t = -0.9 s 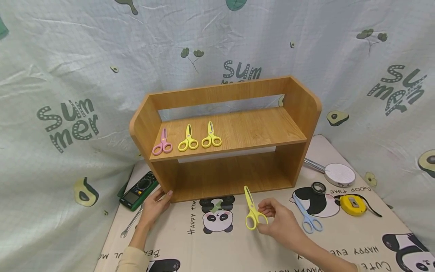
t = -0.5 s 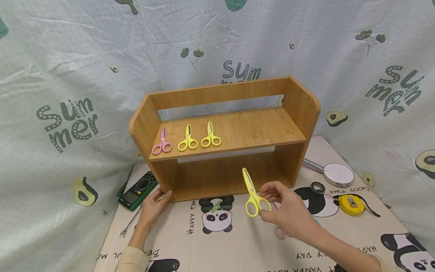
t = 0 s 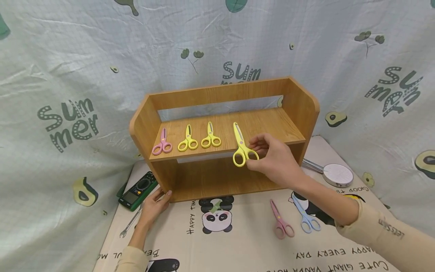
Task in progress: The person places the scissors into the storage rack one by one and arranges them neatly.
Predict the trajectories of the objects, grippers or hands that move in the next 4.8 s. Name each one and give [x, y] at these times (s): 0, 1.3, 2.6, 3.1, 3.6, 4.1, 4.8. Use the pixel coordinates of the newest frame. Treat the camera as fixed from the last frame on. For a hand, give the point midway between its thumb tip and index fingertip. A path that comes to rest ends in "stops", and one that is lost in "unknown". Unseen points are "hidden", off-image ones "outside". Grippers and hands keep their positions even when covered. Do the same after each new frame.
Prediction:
yellow scissors: [242, 147] [233, 133] stops
right hand: [246, 153] [237, 138] [239, 129] [257, 147] [277, 191] [282, 221] [280, 227]

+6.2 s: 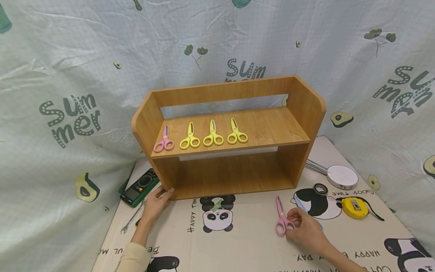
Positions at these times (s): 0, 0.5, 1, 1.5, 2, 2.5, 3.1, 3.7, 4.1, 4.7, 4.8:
pink scissors: [283, 217] [282, 212] [280, 195] [272, 155] [261, 129] stops
right hand: [284, 225] [284, 219] [283, 201] [276, 163] [262, 134] [258, 132] [260, 134] [260, 134] [261, 121] [297, 158] [302, 171]

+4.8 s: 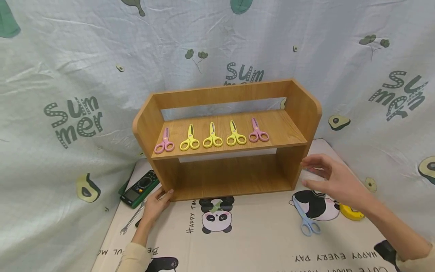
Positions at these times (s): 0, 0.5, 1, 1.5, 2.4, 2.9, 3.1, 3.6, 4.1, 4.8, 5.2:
light blue scissors: [305, 218] [305, 218] [305, 218] [305, 217] [305, 217] [304, 217] [306, 216] [304, 208] [302, 184] [286, 138] [281, 128]
right hand: [299, 172] [309, 212] [308, 222] [308, 224] [308, 224] [308, 225] [309, 224] [308, 216] [307, 191] [290, 145] [281, 132]

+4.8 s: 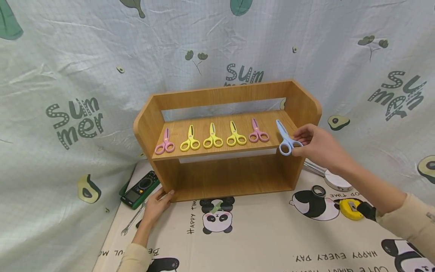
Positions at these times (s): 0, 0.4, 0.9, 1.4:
light blue scissors: [286, 138] [280, 128] stops
right hand: [290, 145] [281, 132] [280, 132] [284, 133]

